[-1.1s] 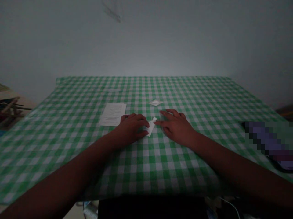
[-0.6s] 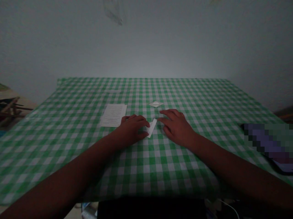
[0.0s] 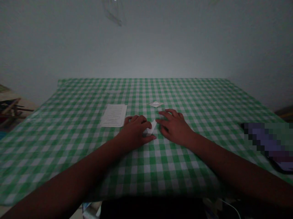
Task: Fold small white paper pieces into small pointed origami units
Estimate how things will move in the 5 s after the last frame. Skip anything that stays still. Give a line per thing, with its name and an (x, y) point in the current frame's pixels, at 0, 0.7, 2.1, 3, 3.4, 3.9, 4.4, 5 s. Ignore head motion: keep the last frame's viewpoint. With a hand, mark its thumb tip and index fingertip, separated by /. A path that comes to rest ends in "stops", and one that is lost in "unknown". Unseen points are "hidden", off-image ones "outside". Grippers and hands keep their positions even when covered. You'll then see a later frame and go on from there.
left hand: (153, 138)/(151, 130) (149, 132)/(152, 130) (150, 131)/(154, 128) (151, 130)/(154, 127) (151, 130)/(153, 127) (151, 130)/(154, 126) (144, 132)/(152, 127) (141, 133)/(151, 128)
right hand: (162, 127)/(156, 122) (162, 132)/(156, 129) (162, 137)/(156, 129) (159, 140)/(153, 131) (163, 136)/(160, 131) (161, 138)/(154, 129) (162, 137)/(156, 130) (156, 141)/(151, 133)

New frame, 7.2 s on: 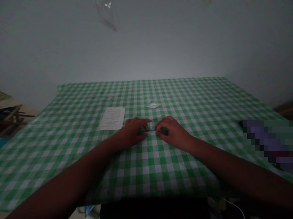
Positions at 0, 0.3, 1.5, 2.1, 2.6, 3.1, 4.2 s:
small folded white paper: (151, 130) (154, 131) (156, 132) (156, 128) (155, 131) (154, 130) (154, 128)
left hand: (145, 134)/(152, 122) (148, 134)/(154, 123) (154, 134)/(154, 135) (151, 132)/(150, 135) (153, 134)/(152, 137) (151, 132)/(152, 133) (151, 132)/(151, 132)
right hand: (158, 133)/(157, 132) (157, 134)/(156, 131) (162, 133)/(160, 133) (166, 126)/(165, 127) (160, 131)/(160, 132) (158, 133)/(156, 128) (155, 132)/(159, 135)

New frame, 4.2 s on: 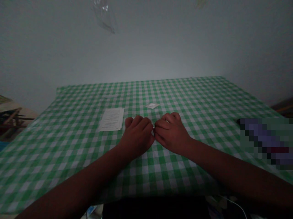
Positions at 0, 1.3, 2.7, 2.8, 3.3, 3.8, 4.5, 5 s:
right hand: (155, 131)/(158, 134) (157, 134)/(155, 131) (158, 133)/(157, 135) (158, 134)/(156, 135) (158, 134)/(156, 134) (159, 131)/(158, 132) (158, 132)/(156, 130) (162, 129)/(160, 130)

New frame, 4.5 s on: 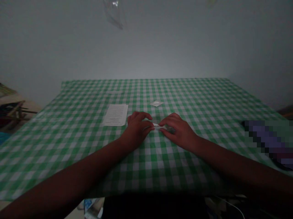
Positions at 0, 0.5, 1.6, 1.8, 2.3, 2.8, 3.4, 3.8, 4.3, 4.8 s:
left hand: (153, 128)/(153, 128) (149, 126)/(150, 126) (149, 126)/(151, 126) (150, 126)/(151, 127) (149, 126)/(151, 123) (148, 128)/(150, 128) (148, 135)/(149, 136) (148, 134)/(153, 131) (148, 132)/(154, 128) (147, 125)/(153, 123)
right hand: (161, 129)/(160, 127) (165, 126)/(163, 127) (162, 125)/(162, 127) (162, 125)/(162, 128) (162, 124)/(158, 124) (162, 127)/(162, 128) (164, 127)/(160, 122) (164, 125)/(159, 122) (166, 124)/(165, 124) (165, 124)/(164, 124)

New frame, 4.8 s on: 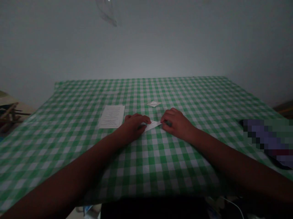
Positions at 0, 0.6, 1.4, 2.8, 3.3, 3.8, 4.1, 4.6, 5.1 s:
left hand: (144, 127)/(150, 124) (145, 128)/(150, 124) (143, 133)/(151, 125) (150, 131)/(155, 128) (151, 132)/(157, 127) (151, 133)/(160, 127) (152, 134)/(158, 127) (151, 136)/(160, 128) (148, 136)/(160, 128)

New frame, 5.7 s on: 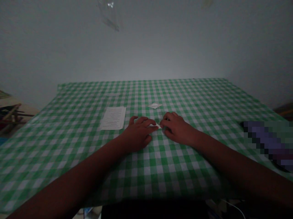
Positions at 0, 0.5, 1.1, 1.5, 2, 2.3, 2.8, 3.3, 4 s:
small folded white paper: (157, 126) (156, 126) (155, 126) (155, 126) (156, 126) (156, 126) (153, 130) (152, 133) (154, 133)
left hand: (148, 136)/(159, 129) (147, 136)/(159, 130) (148, 136)/(160, 129) (149, 137)/(160, 128) (147, 138)/(159, 129) (150, 139)/(160, 128) (146, 137)/(153, 131) (147, 137)/(153, 135) (149, 140)/(155, 136)
right hand: (165, 130)/(161, 128) (166, 127)/(162, 126) (162, 126)/(160, 126) (162, 127)/(160, 126) (165, 128)/(164, 129) (163, 126)/(163, 126) (160, 132)/(156, 129) (161, 139)/(153, 130) (156, 141)/(154, 131)

